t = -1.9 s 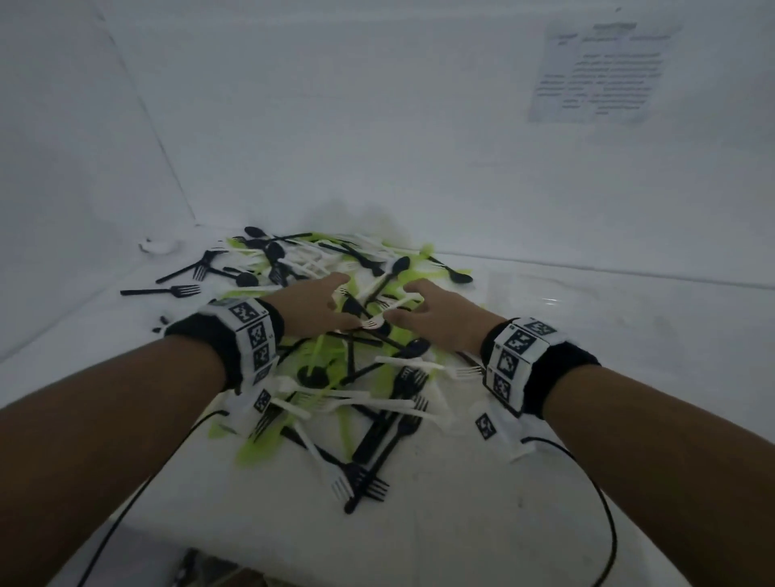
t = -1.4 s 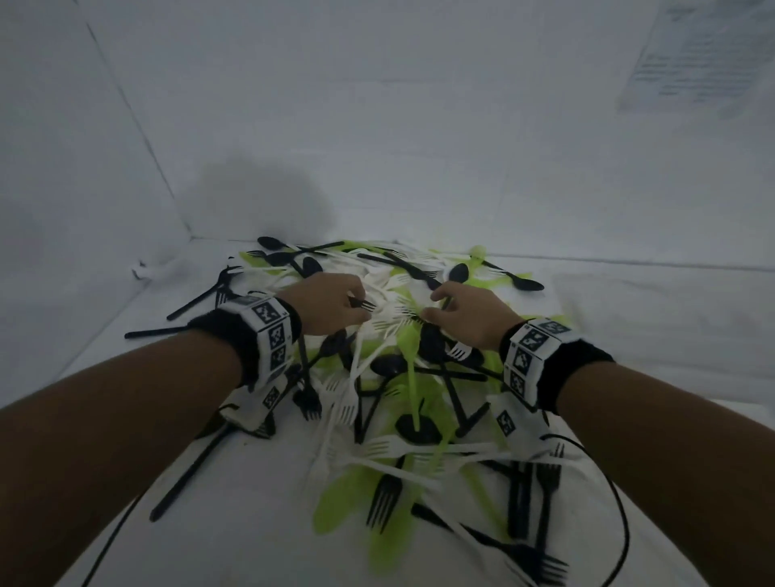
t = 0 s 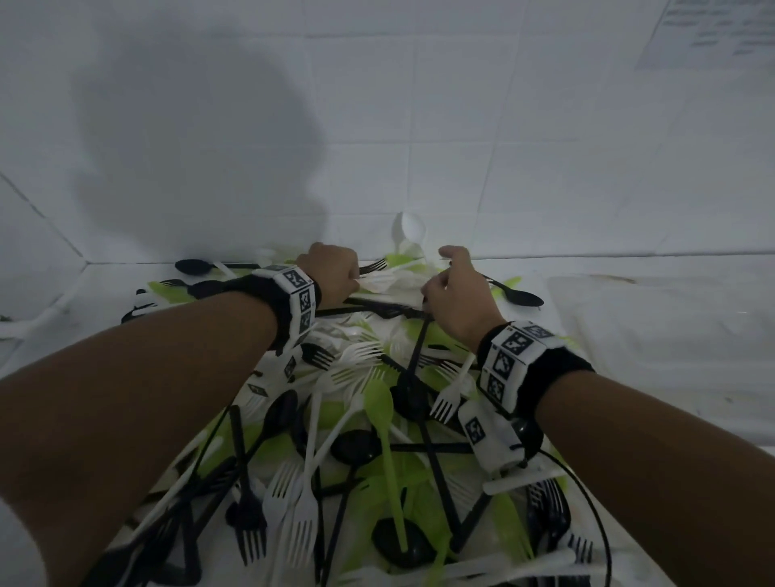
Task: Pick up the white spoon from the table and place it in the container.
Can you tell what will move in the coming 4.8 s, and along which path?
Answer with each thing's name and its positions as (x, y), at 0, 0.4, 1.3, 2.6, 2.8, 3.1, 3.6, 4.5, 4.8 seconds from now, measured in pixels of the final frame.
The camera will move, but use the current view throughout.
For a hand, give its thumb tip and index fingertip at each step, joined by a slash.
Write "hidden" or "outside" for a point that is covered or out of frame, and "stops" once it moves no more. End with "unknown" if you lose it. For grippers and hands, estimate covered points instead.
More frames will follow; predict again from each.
bunch of white plastic spoons: hidden hidden hidden (171, 357) (126, 362) (112, 356) (157, 376) (247, 336) (164, 284)
bunch of white plastic spoons: (420, 242) (421, 245) (415, 282) (261, 302) (231, 307) (230, 307) (244, 316) (301, 292) (272, 294)
left hand: (356, 280)/(353, 278) (353, 311)/(349, 314) (349, 287)/(353, 283) (169, 362)/(158, 392) (105, 377)/(136, 401) (91, 373)/(77, 389) (157, 402)/(152, 389) (249, 347)/(244, 339) (169, 288)/(167, 308)
right hand: (433, 281)/(438, 254) (438, 268)/(437, 279) (428, 287)/(430, 280) (286, 312)/(298, 326) (262, 319)/(274, 337) (254, 332)/(268, 329) (262, 340)/(274, 352) (305, 327)/(313, 334) (286, 317)/(287, 334)

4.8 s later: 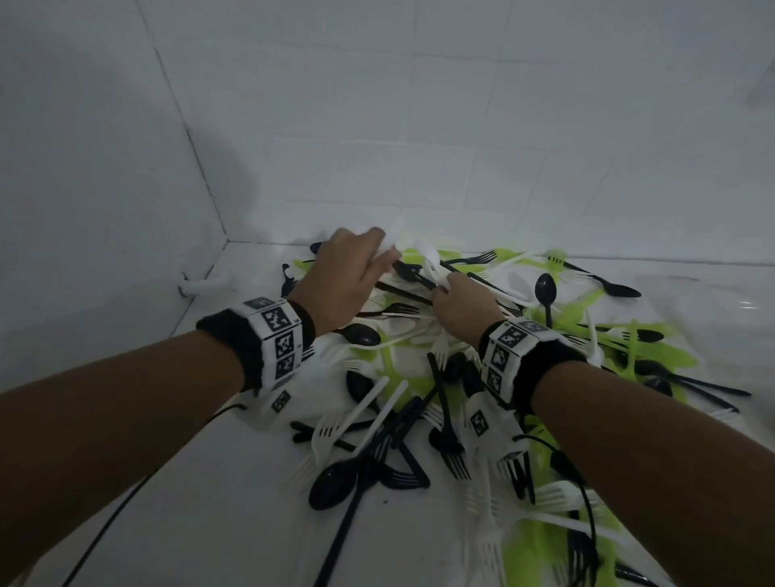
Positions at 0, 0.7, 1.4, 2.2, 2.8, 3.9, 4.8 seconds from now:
bunch of white plastic spoons: (387, 244) (260, 281) (285, 270) (278, 231) (233, 218) (377, 350) (509, 412)
bunch of white plastic spoons: (434, 267) (343, 297) (364, 265) (359, 265) (341, 272) (404, 246) (531, 334)
left hand: (396, 247)/(381, 266) (264, 287)/(250, 308) (282, 280)/(268, 295) (288, 260)/(286, 254) (240, 221)/(229, 213) (390, 379)/(361, 374) (514, 441)/(504, 386)
right hand: (440, 289)/(448, 301) (363, 323)/(373, 322) (381, 285)/(382, 277) (376, 280)/(385, 288) (371, 281)/(369, 283) (422, 269)/(433, 269) (546, 356)/(549, 359)

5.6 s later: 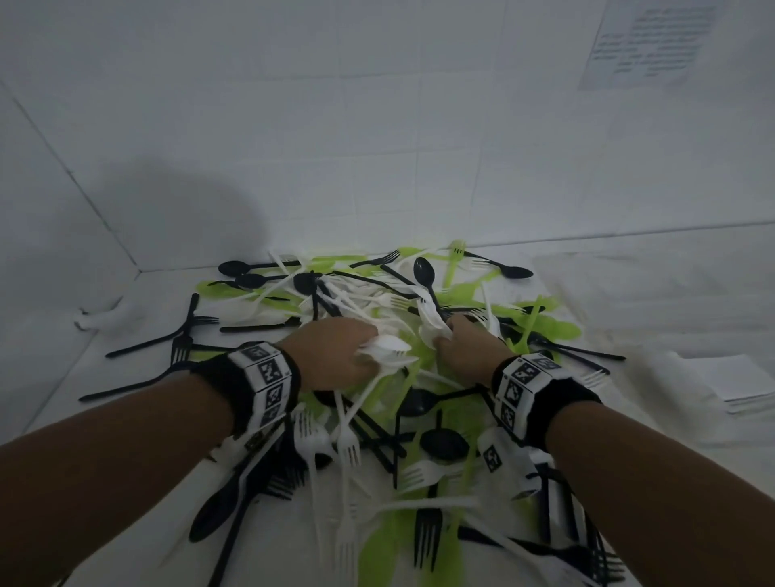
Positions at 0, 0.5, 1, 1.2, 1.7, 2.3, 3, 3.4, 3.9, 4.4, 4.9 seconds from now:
bunch of white plastic spoons: (386, 351) (355, 337) (350, 292) (377, 291) (373, 230) (361, 302) (348, 353) (369, 348) (369, 349) (446, 350) (458, 355)
bunch of white plastic spoons: (431, 317) (417, 288) (407, 271) (422, 272) (441, 239) (401, 291) (453, 328) (417, 344) (481, 341) (491, 325) (498, 337)
left hand: (380, 365)/(368, 358) (345, 347)/(344, 335) (335, 297)/(335, 287) (360, 293)/(358, 283) (366, 243)/(367, 235) (387, 313)/(401, 311) (363, 370)/(362, 359) (388, 363)/(402, 379) (372, 366)/(379, 373) (448, 372)/(434, 399) (480, 372)/(484, 404)
right hand: (436, 336)/(446, 337) (420, 298)/(427, 299) (408, 291)/(415, 286) (420, 291)/(425, 281) (433, 269)/(434, 276) (370, 316)/(353, 330) (437, 328)/(425, 345) (403, 350)/(378, 359) (473, 338)/(452, 340) (461, 346)/(442, 348) (487, 338)/(463, 347)

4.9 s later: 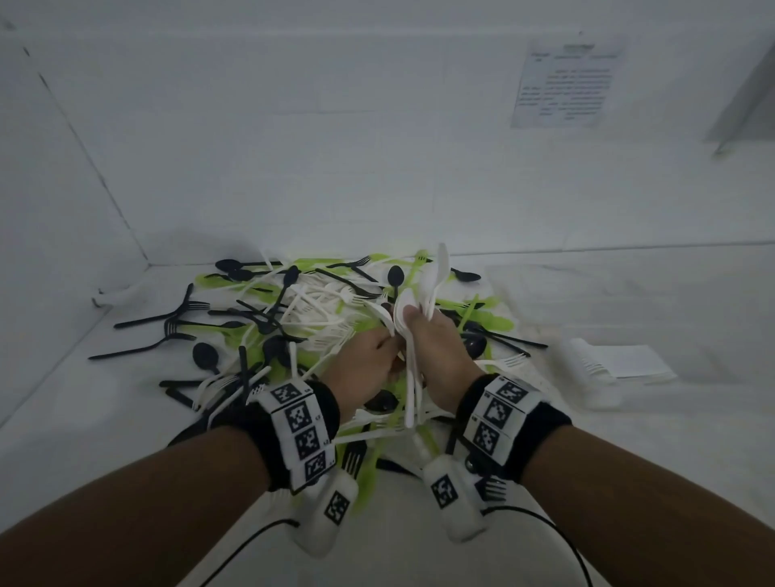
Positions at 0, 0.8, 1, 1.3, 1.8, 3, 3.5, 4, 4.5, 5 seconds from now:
bunch of white plastic spoons: (385, 321) (385, 342) (377, 340) (344, 334) (369, 325) (378, 335) (404, 302) (504, 325) (635, 354) (628, 357)
bunch of white plastic spoons: (419, 310) (409, 287) (399, 290) (420, 295) hidden hidden hidden hidden hidden hidden
left hand: (401, 335)/(403, 359) (388, 324)/(388, 318) (385, 330)/(395, 309) (342, 320)/(354, 307) (382, 316)/(380, 307) (375, 301)/(374, 296) (408, 299)/(404, 291) (511, 323)/(504, 316) (647, 376)/(625, 340) (628, 399)/(594, 345)
right hand: (410, 309)/(392, 318) (387, 310)/(370, 314) (378, 312)/(359, 316) (408, 303)/(404, 302) (376, 328)/(353, 326) (393, 325)/(376, 326) (434, 316)/(426, 325) (510, 326)/(504, 317) (648, 355)/(647, 351) (651, 357)/(651, 355)

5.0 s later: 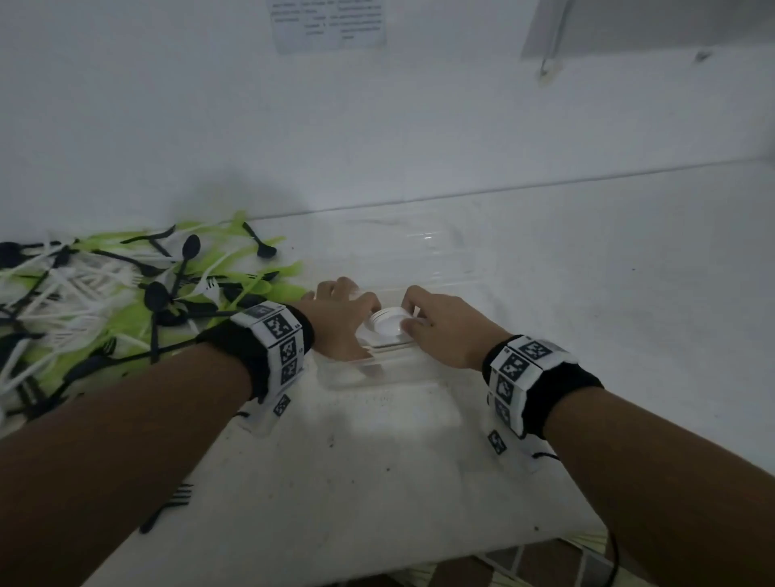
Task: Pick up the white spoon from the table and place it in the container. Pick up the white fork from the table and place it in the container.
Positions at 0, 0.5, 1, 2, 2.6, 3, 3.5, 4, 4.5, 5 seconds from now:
bunch of white plastic spoons: (391, 322) (389, 324) (365, 334) (369, 336) (351, 332) hidden hidden hidden hidden hidden
left hand: (381, 369)/(375, 310) (364, 354)/(375, 311) (365, 354)/(372, 313) (363, 361)/(379, 315) (346, 332)/(339, 284) (186, 322)/(165, 287) outside outside outside (15, 259)/(40, 253)
right hand: (406, 321)/(410, 319) (405, 325)/(406, 323) (384, 351)/(388, 351) (407, 344)/(404, 350) (384, 351)/(398, 332) (205, 300)/(227, 271) (18, 315)/(91, 284) outside/(33, 280) (14, 263)/(38, 265) (48, 239)/(67, 248)

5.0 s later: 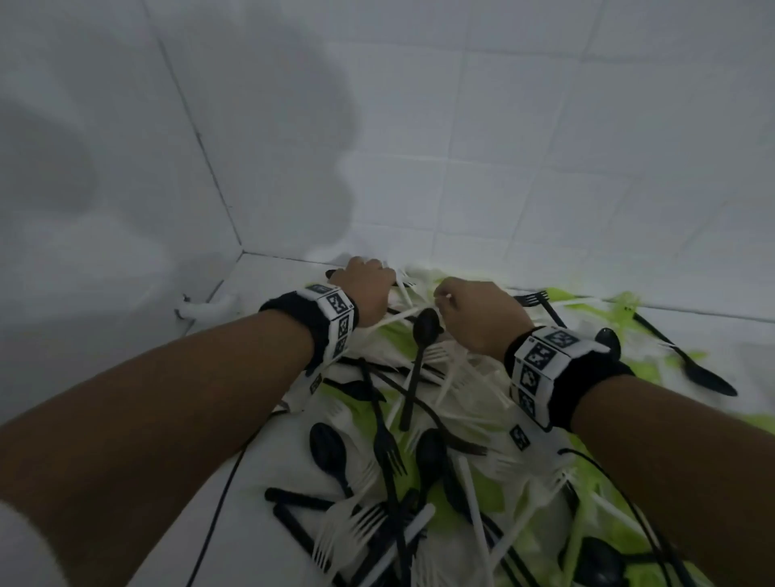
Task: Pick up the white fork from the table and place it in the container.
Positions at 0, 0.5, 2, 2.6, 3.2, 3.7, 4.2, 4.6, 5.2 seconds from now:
white plastic spoon: hidden hidden (307, 239) (318, 328) (281, 330) (295, 335) (294, 377) (313, 377) (419, 339)
white plastic spoon: hidden hidden (401, 281) (438, 285) (411, 313) (433, 280) (402, 297) (370, 311) (519, 307)
left hand: (374, 296)/(384, 287) (388, 294)/(387, 304) (322, 245)/(312, 246) (337, 344)/(307, 350) (310, 360)/(306, 351) (323, 357)/(325, 351) (336, 395)/(334, 391) (349, 402)/(353, 395) (418, 356)/(428, 347)
right hand: (442, 293)/(441, 301) (458, 296)/(451, 290) (404, 290)/(419, 304) (450, 321)/(456, 311) (412, 338)/(429, 336) (433, 304)/(445, 325) (377, 332)/(398, 335) (357, 346)/(380, 372) (553, 332)/(528, 330)

